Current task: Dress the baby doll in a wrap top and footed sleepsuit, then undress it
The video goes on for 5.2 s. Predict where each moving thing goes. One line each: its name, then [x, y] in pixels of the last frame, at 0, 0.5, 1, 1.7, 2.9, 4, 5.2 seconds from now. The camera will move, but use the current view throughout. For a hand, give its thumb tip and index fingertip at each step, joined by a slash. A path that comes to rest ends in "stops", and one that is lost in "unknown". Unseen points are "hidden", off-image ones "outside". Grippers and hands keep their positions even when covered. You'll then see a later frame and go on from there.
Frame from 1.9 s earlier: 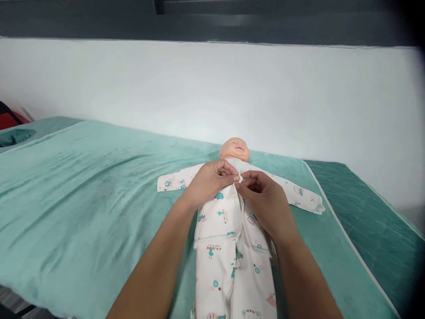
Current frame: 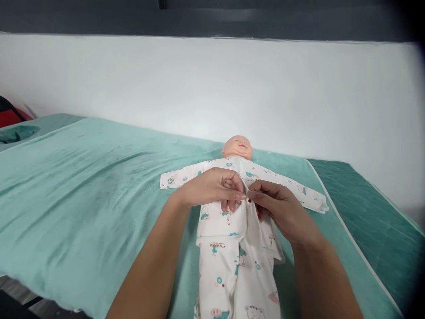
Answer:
left hand: [251, 199]/[243, 198] [249, 202]/[242, 199] [249, 202]/[241, 196] [247, 199]/[245, 194] [240, 202]/[240, 195] [201, 170]/[213, 161] [158, 185]/[165, 170]
right hand: [247, 190]/[250, 204] [245, 189]/[249, 205] [245, 186]/[250, 203] [245, 186]/[249, 200] [244, 192]/[242, 195] [245, 185]/[241, 169] [306, 214]/[313, 204]

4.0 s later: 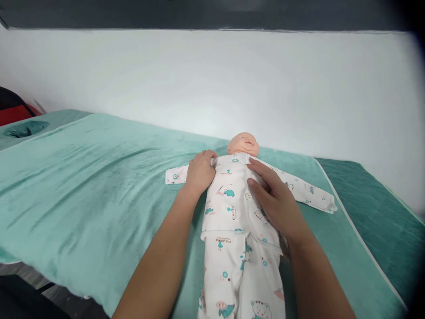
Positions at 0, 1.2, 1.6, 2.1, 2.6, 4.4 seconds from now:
baby doll: [242, 206] [242, 206] [242, 206] [242, 206] [242, 206] [241, 216]
white printed baby top: [240, 195] [244, 193] [246, 203] stops
white printed baby pants: [241, 278] [241, 278] [241, 278] [241, 278] [238, 285] [238, 301]
left hand: [205, 166]/[217, 158] [163, 180]/[170, 165] [171, 217]/[177, 198] outside/[207, 309] outside [227, 201]/[228, 192]
right hand: [251, 181]/[247, 165] [312, 213]/[319, 203] [315, 231]/[318, 218] outside outside [276, 213]/[266, 206]

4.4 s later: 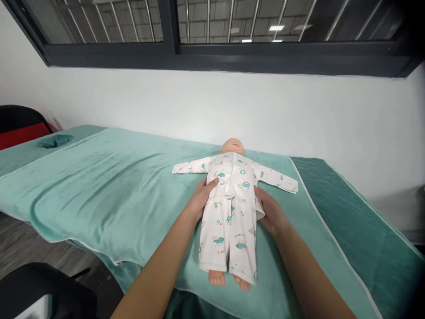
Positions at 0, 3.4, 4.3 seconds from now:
white printed baby top: [232, 177] [232, 168] [230, 169]
right hand: [252, 186]/[247, 185] [261, 209]/[260, 194] [234, 153]/[231, 150]

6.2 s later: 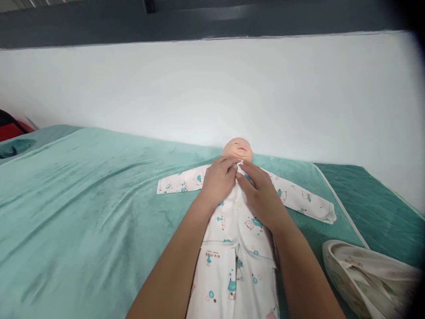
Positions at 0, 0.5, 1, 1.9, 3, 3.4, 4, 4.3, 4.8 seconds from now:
white printed baby top: [236, 206] [235, 205] [236, 205] [240, 208] [238, 210] [240, 211] [240, 217] stops
left hand: [234, 165]/[244, 162] [233, 168]/[248, 166] [233, 169]/[247, 166] [234, 182]/[243, 175] [241, 182]/[243, 183] [240, 187]/[249, 187] [243, 211]/[241, 210] [242, 211]/[240, 212] [240, 209]/[238, 212]
right hand: [239, 176]/[236, 166] [240, 174]/[243, 163] [240, 175]/[236, 161] [251, 185]/[247, 174] [248, 191]/[244, 183] [254, 189]/[252, 188] [248, 196]/[245, 209] [246, 198]/[242, 208] [245, 201]/[242, 210]

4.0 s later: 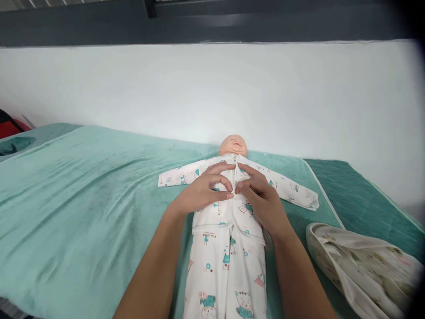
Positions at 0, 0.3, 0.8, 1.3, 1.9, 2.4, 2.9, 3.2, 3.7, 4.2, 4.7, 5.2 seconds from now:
white printed baby top: [232, 200] [232, 200] [232, 200] [232, 200] [233, 199] [233, 203] [259, 193] [260, 196] [270, 196] [271, 214] [272, 214] [194, 202]
left hand: [236, 196]/[234, 195] [234, 196]/[233, 197] [233, 195]/[232, 198] [233, 194]/[231, 198] [233, 193]/[235, 197] [239, 196]/[234, 196] [202, 162]/[201, 163] [210, 167]/[209, 171] [190, 165]/[193, 163] [196, 173]/[205, 160] [195, 167]/[198, 161] [191, 164]/[194, 163]
right hand: [240, 184]/[238, 195] [238, 186]/[235, 194] [237, 188]/[235, 196] [237, 191]/[235, 195] [236, 191]/[234, 195] [234, 191]/[238, 194] [264, 173]/[265, 172] [254, 176]/[255, 177] [282, 176]/[280, 167] [261, 181]/[254, 171] [256, 173]/[247, 159] [200, 173]/[200, 175]

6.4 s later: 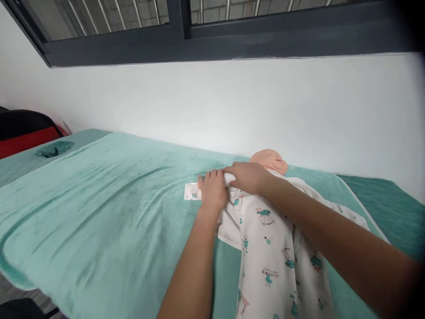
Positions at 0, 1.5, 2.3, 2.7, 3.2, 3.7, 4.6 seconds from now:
baby doll: [274, 227] [256, 229] [249, 224] [245, 223] [236, 225] [237, 226] [258, 225]
white printed baby top: [229, 219] [309, 224] [306, 223] [304, 220] [296, 218] [296, 220] [326, 228]
left hand: [219, 183]/[223, 175] [304, 199]/[301, 194] [303, 194]/[302, 191] [294, 181]/[296, 177] [276, 176]/[282, 171] [291, 180]/[295, 177] [253, 182]/[249, 176]
right hand: [232, 181]/[226, 177] [317, 198]/[316, 191] [321, 195]/[317, 192] [334, 198]/[331, 192] [338, 201]/[335, 191] [342, 197]/[339, 190] [270, 195]/[270, 178]

